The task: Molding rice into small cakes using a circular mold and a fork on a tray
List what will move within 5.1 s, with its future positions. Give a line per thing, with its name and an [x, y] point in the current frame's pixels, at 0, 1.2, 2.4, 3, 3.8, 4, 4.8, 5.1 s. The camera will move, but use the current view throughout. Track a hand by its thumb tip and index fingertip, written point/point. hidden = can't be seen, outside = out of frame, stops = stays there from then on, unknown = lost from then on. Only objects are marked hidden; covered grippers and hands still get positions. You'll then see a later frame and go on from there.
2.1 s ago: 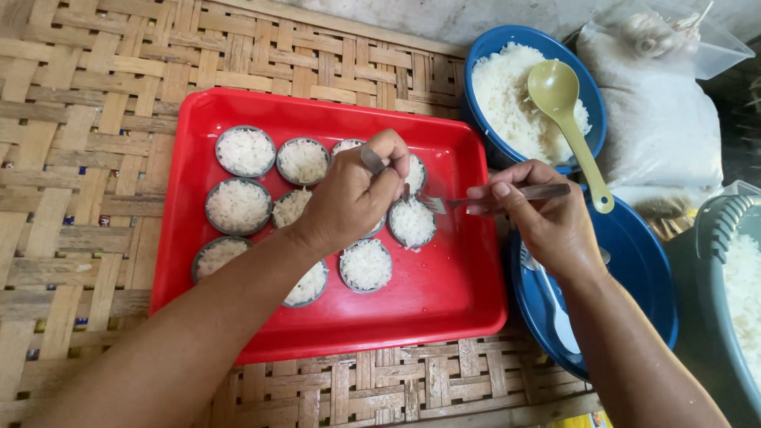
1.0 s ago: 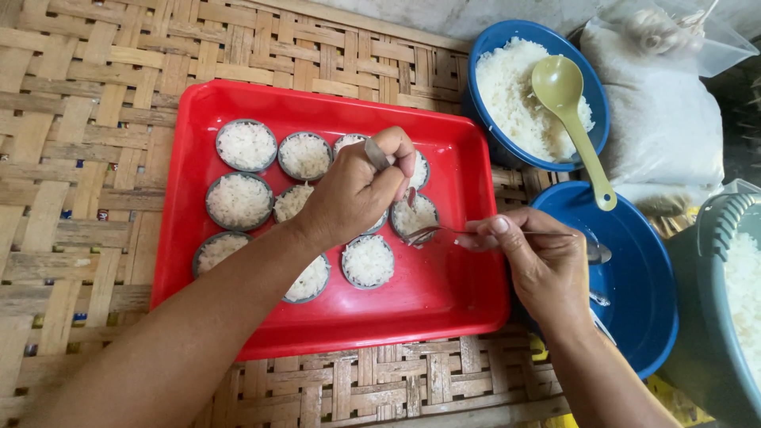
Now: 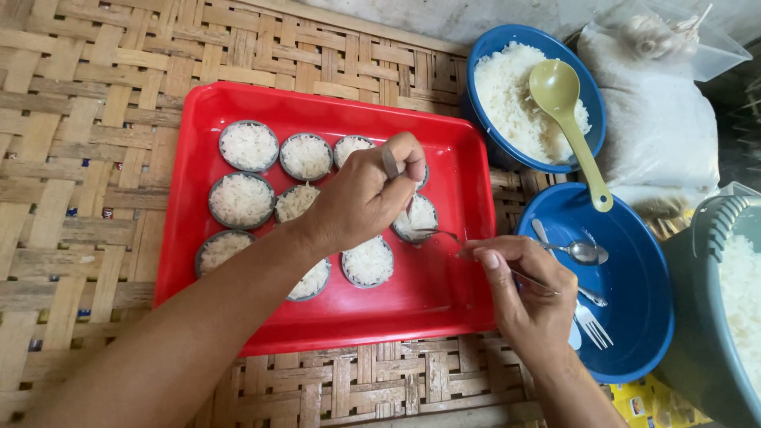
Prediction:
red plastic tray: [333, 220] [331, 222] [290, 283] [288, 273] [272, 287] stops
metal fork: [487, 258] [529, 284] [500, 356] stops
metal spoon: [396, 176] [543, 299] [489, 338] stops
gray ring mold: [414, 219] [414, 219] [414, 219] [384, 266] [386, 303] [449, 231] [471, 225] [479, 222]
gray ring mold: [419, 174] [419, 174] [419, 174] [419, 174] [419, 174] [419, 174] [419, 174] [360, 230]
left hand: [410, 183]/[412, 183] [367, 341]/[379, 353] outside/[367, 423] [120, 264]/[100, 175] [95, 271]/[81, 186] stops
right hand: [484, 253]/[478, 256] [530, 301]/[537, 302] [541, 360]/[528, 352] [379, 305]/[398, 244] [399, 285]/[393, 274] [471, 218]/[467, 215] [468, 189]/[459, 171] [393, 237]/[342, 188]

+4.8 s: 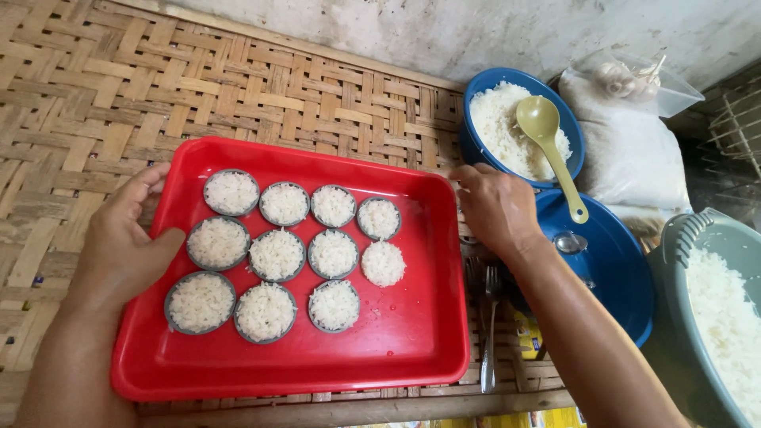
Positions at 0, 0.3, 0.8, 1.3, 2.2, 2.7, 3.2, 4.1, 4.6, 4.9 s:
gray ring mold: [333, 206] [333, 206] [333, 206] [333, 206] [326, 211] [372, 191] hidden hidden hidden hidden
right hand: [465, 192]/[457, 178] [402, 232]/[362, 189] [399, 207]/[387, 195] [495, 198]/[492, 205] [353, 216]/[318, 185] [378, 165]/[378, 164] [501, 190]/[503, 196] [348, 254]/[316, 239] [352, 269]/[327, 225] [344, 238]/[334, 229]

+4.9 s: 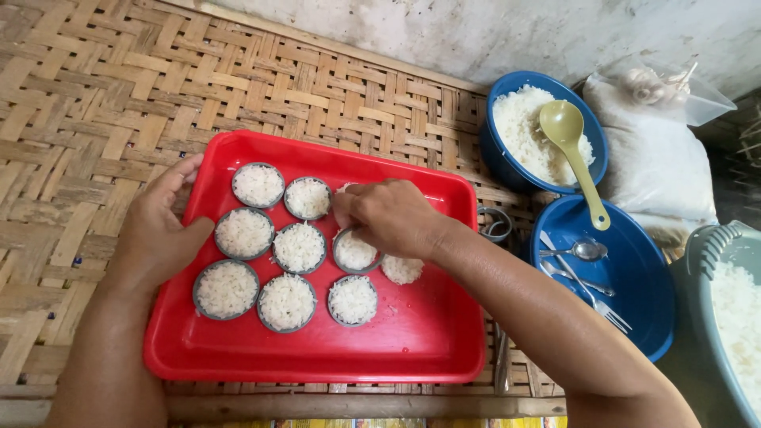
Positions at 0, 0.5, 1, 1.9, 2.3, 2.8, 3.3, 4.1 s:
gray ring mold: [357, 248] [483, 203] hidden hidden hidden hidden hidden hidden
gray ring mold: [352, 300] [352, 300] [352, 300] [364, 322] [484, 202] hidden hidden hidden
gray ring mold: [308, 199] [308, 199] [308, 199] [308, 199] [308, 199] [308, 199] [303, 199] [361, 187]
right hand: [361, 232]/[353, 222] [504, 186]/[504, 179] [502, 194]/[490, 185] [360, 311]/[355, 295] [500, 188]/[502, 185] [514, 204]/[514, 207] [333, 214]/[297, 173] [367, 153]/[365, 152]

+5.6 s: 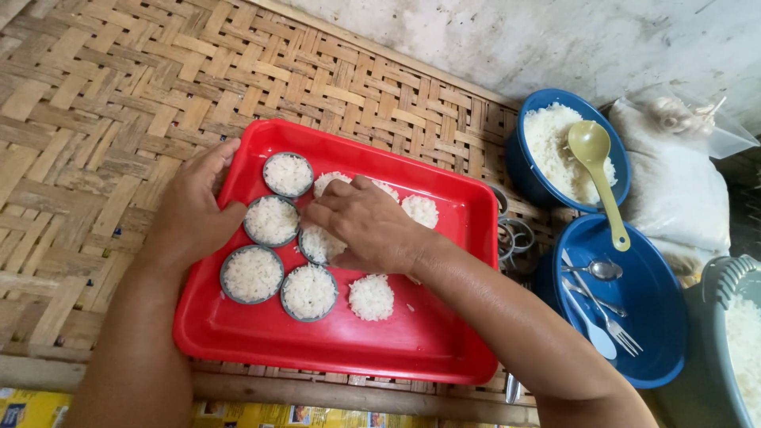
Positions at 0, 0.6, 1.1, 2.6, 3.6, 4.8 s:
gray ring mold: [309, 292] [309, 292] [309, 292] [309, 292] [306, 293] [520, 225]
right hand: [339, 262]/[311, 219] [335, 257]/[308, 206] [322, 236]/[315, 214] [433, 241]/[424, 223] [321, 306]/[292, 257] [540, 214]/[536, 211]

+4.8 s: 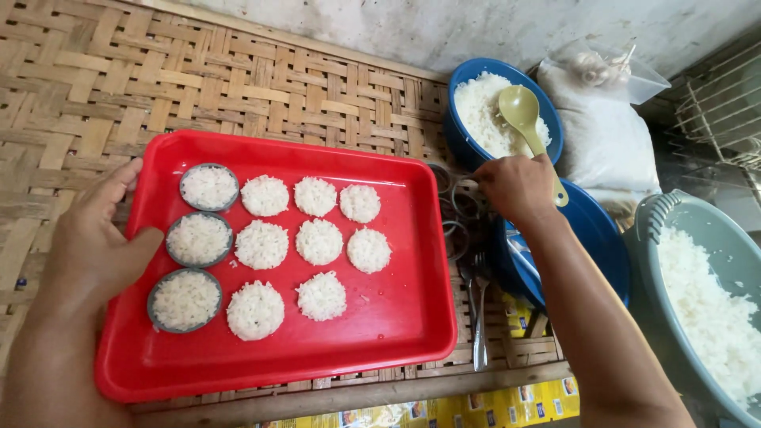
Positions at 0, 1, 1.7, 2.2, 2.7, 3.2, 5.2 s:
red plastic tray: [283, 262] [300, 257] [294, 259] [286, 263] [292, 257] [300, 260] [288, 259]
gray ring mold: [209, 188] [210, 187] [278, 170] hidden hidden hidden hidden
left hand: [144, 238]/[137, 168] [147, 212]/[137, 170] [150, 218]/[137, 172] [142, 219]/[136, 170] [130, 198]/[142, 172] [122, 199]/[134, 167] unknown
right hand: [486, 182]/[482, 179] [232, 196]/[198, 161] [270, 147]/[265, 143] [490, 194]/[489, 194] [318, 214]/[315, 208] [224, 262]/[184, 213] [219, 328]/[169, 284]

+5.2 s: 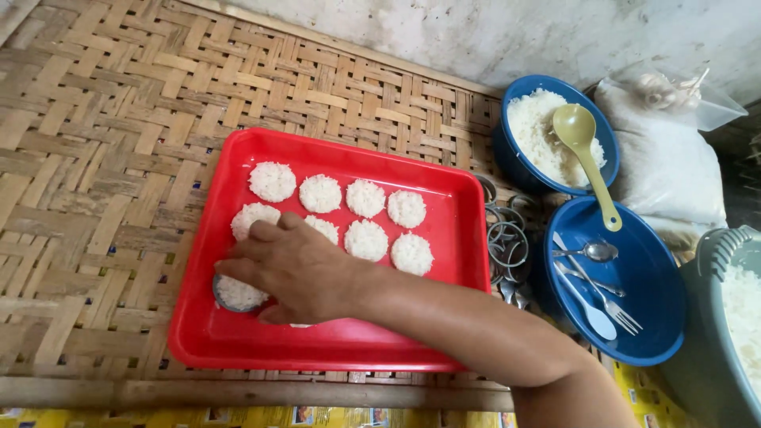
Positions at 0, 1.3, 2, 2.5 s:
gray ring mold: [241, 285] [457, 235] hidden hidden
right hand: [271, 310]/[234, 264] [450, 220]/[444, 206] [502, 241]/[481, 231] [255, 300]/[238, 263]

